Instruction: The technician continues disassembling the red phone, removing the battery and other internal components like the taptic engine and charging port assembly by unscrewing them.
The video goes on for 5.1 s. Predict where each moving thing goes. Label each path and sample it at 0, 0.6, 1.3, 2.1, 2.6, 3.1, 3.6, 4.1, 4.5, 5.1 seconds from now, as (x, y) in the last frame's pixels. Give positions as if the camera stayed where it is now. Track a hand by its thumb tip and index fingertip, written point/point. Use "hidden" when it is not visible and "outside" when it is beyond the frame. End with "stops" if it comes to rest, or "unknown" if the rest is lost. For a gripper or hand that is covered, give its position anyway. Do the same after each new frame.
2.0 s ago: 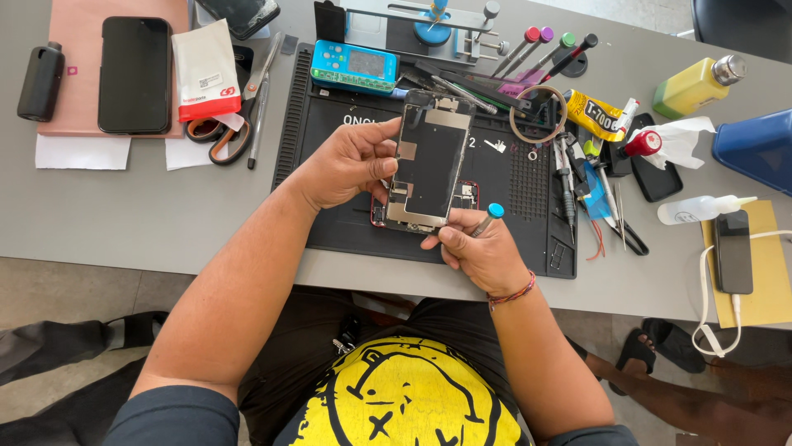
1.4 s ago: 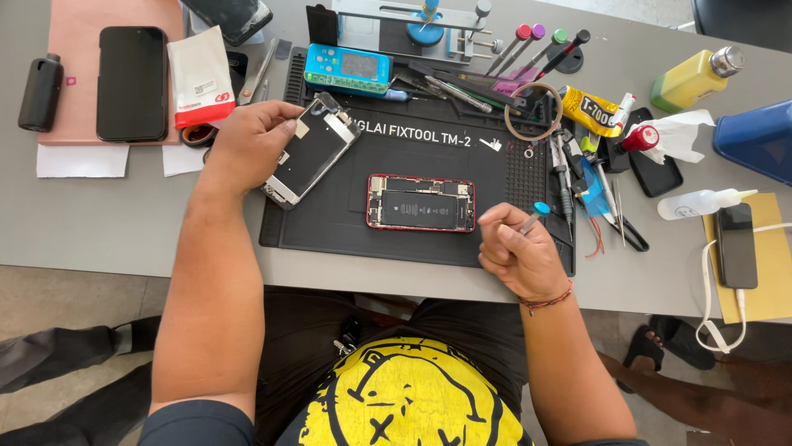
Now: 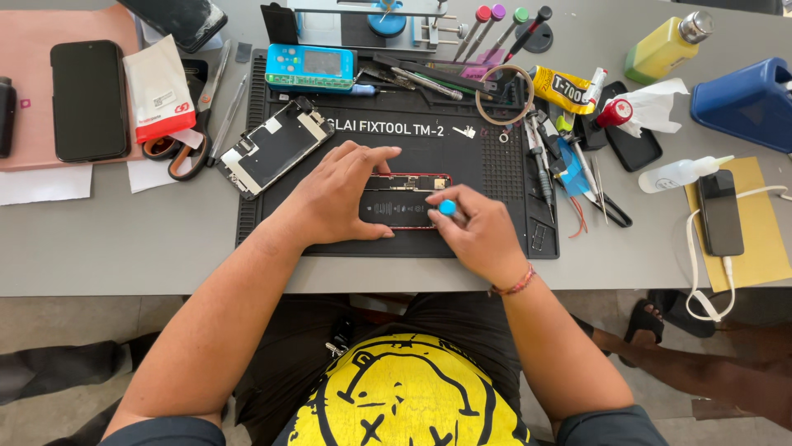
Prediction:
silver screwdriver with blue cap: (453, 213) (423, 189) (486, 144) (420, 185) (418, 184) (411, 184) (557, 184) (596, 179) (583, 187) (583, 187)
dark gray precision screwdriver: (542, 167) (542, 167) (542, 167) (542, 167) (542, 167) (542, 167) (542, 167) (542, 167) (537, 162) (470, 133)
left hand: (389, 236)/(395, 153) (384, 239)/(391, 158) (385, 239)/(390, 161) (382, 237)/(395, 163) (385, 237)/(394, 164) (385, 238)/(393, 165) (382, 238)/(389, 174) (374, 230)/(387, 170) (382, 236)/(385, 173) (381, 236)/(381, 175)
right hand: (435, 218)/(432, 204) (420, 200)/(419, 189) (463, 161)/(472, 152) (417, 200)/(418, 186) (417, 202)/(417, 187) (415, 200)/(415, 192) (552, 196)/(545, 186) (583, 189)/(594, 181) (532, 184)/(543, 175) (453, 151)/(484, 90)

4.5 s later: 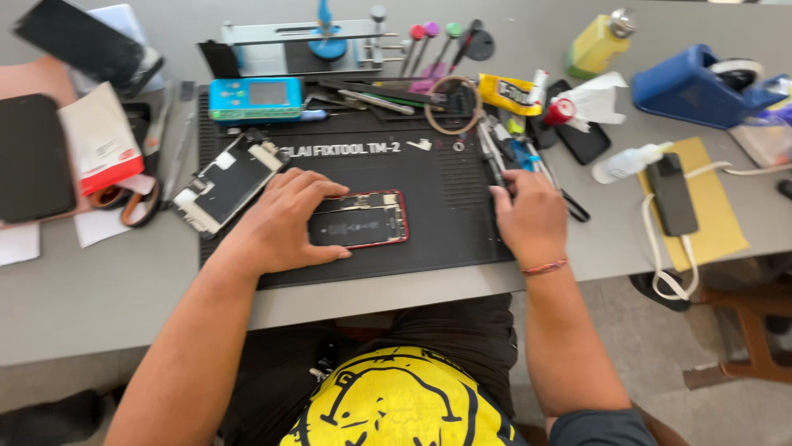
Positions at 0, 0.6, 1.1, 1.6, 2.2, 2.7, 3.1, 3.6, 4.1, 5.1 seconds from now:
dark gray precision screwdriver: (496, 167) (417, 150) (399, 166) (391, 173) (368, 178) (374, 178) (376, 176) (373, 184) (380, 177) (407, 153)
left hand: (349, 256)/(345, 193) (347, 257)/(341, 196) (351, 256)/(347, 208) (351, 257)/(349, 209) (353, 250)/(348, 209) (355, 247)/(344, 202) (351, 245)/(342, 203) (350, 245)/(339, 203) (351, 244)/(340, 202) (351, 236)/(342, 197)
right hand: (496, 188)/(505, 178) (407, 167)/(428, 106) (392, 176)/(400, 133) (384, 182)/(385, 140) (365, 185)/(346, 162) (369, 181)/(356, 155) (374, 179)/(356, 151) (371, 184)/(361, 162) (372, 186)/(366, 156) (415, 143)/(424, 116)

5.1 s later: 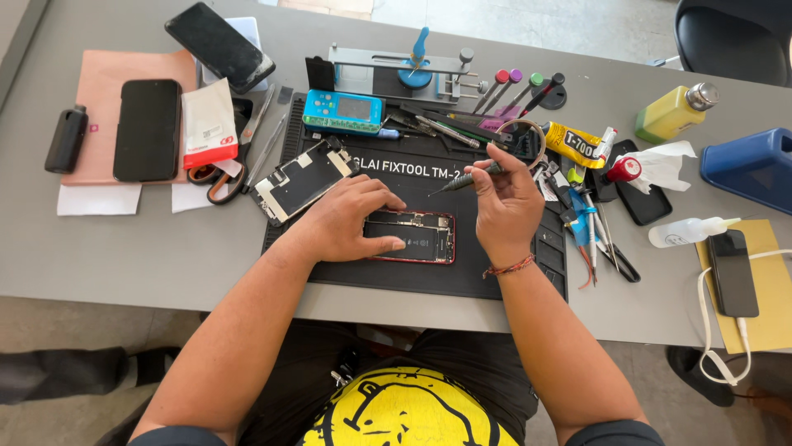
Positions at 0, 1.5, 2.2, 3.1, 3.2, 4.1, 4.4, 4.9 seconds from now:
dark gray precision screwdriver: (471, 177) (447, 204) (436, 209) (445, 201) (445, 199) (475, 175) (470, 171) (461, 173)
left hand: (405, 246)/(402, 208) (403, 195)/(423, 182) (400, 190)/(418, 182) (403, 195)/(416, 180) (404, 194)/(414, 179) (412, 200)/(419, 189) (414, 208)/(418, 199) (411, 206)/(415, 198)
right hand: (479, 170)/(492, 147) (440, 199)/(447, 181) (417, 223)/(423, 189) (435, 206)/(435, 182) (436, 202)/(438, 181) (488, 168)/(495, 148) (478, 167)/(488, 156) (472, 169)/(481, 159)

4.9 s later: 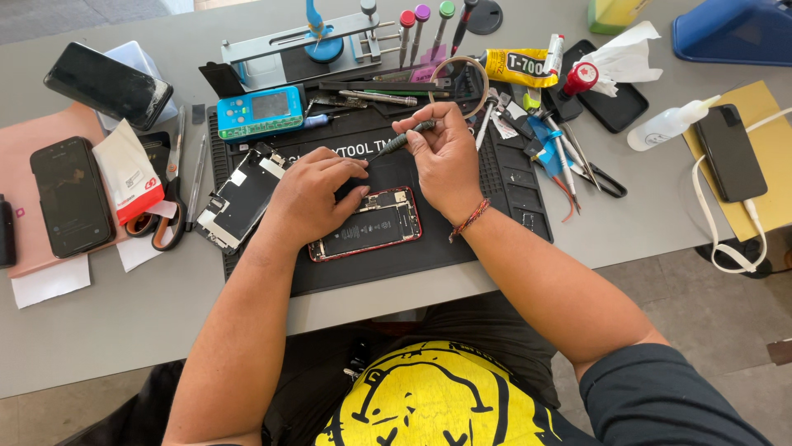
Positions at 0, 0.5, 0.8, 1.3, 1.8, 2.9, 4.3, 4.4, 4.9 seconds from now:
dark gray precision screwdriver: (403, 138) (448, 161) (433, 164) (429, 167) (424, 163) (419, 166) (405, 133) stops
left hand: (363, 189)/(364, 179) (367, 189)/(366, 179) (366, 190)/(365, 177) (365, 190)/(368, 175) (360, 186)/(364, 164) (351, 179)/(357, 155) (354, 169)/(363, 142) (355, 172)/(364, 138) (359, 177)/(371, 138)
right hand: (414, 130)/(419, 117) (448, 158)/(458, 136) (431, 160)/(437, 141) (415, 168)/(414, 147) (412, 166)/(408, 144) (408, 171)/(406, 146) (417, 123)/(425, 123) stops

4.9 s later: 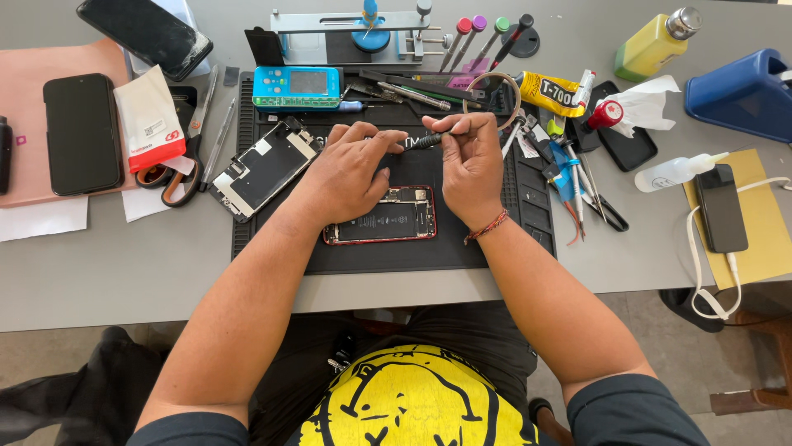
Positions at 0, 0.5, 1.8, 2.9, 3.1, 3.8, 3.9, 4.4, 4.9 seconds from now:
dark gray precision screwdriver: (434, 139) (465, 174) (449, 181) (454, 179) (453, 179) (444, 181) (444, 181) (444, 178) (449, 173)
left hand: (384, 172)/(403, 136) (380, 173)/(403, 141) (378, 170)/(400, 142) (376, 168)/(390, 142) stops
right hand: (450, 130)/(458, 133) (466, 169)/(480, 144) (445, 174)/(453, 153) (449, 170)/(460, 149) (448, 170)/(457, 150) (440, 179)/(430, 160) (429, 188)/(431, 166) (433, 184)/(436, 159) (439, 176)/(445, 149)

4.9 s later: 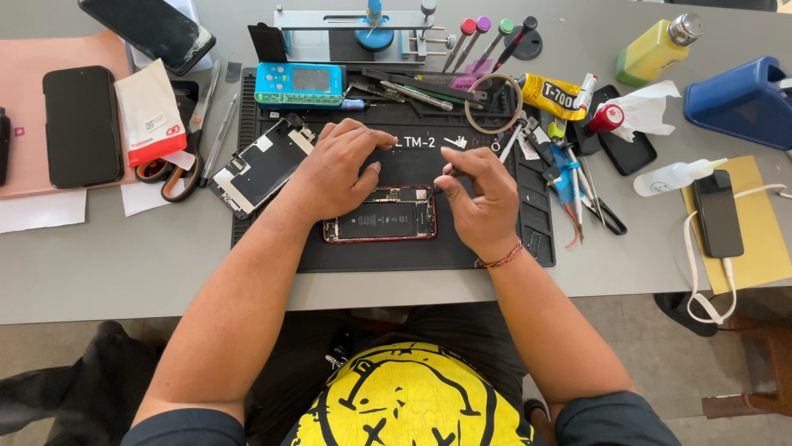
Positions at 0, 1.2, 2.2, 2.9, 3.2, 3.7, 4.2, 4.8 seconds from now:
dark gray precision screwdriver: (452, 173) (472, 160) (462, 145) (459, 157) (465, 153) (476, 149) (474, 181) (475, 178)
right hand: (442, 176)/(448, 149) (481, 153)/(487, 131) (466, 141)/(474, 126) (442, 152)/(431, 157) (448, 147)/(438, 154) (463, 139)/(454, 143) (455, 189)/(498, 148) (460, 184)/(490, 142)

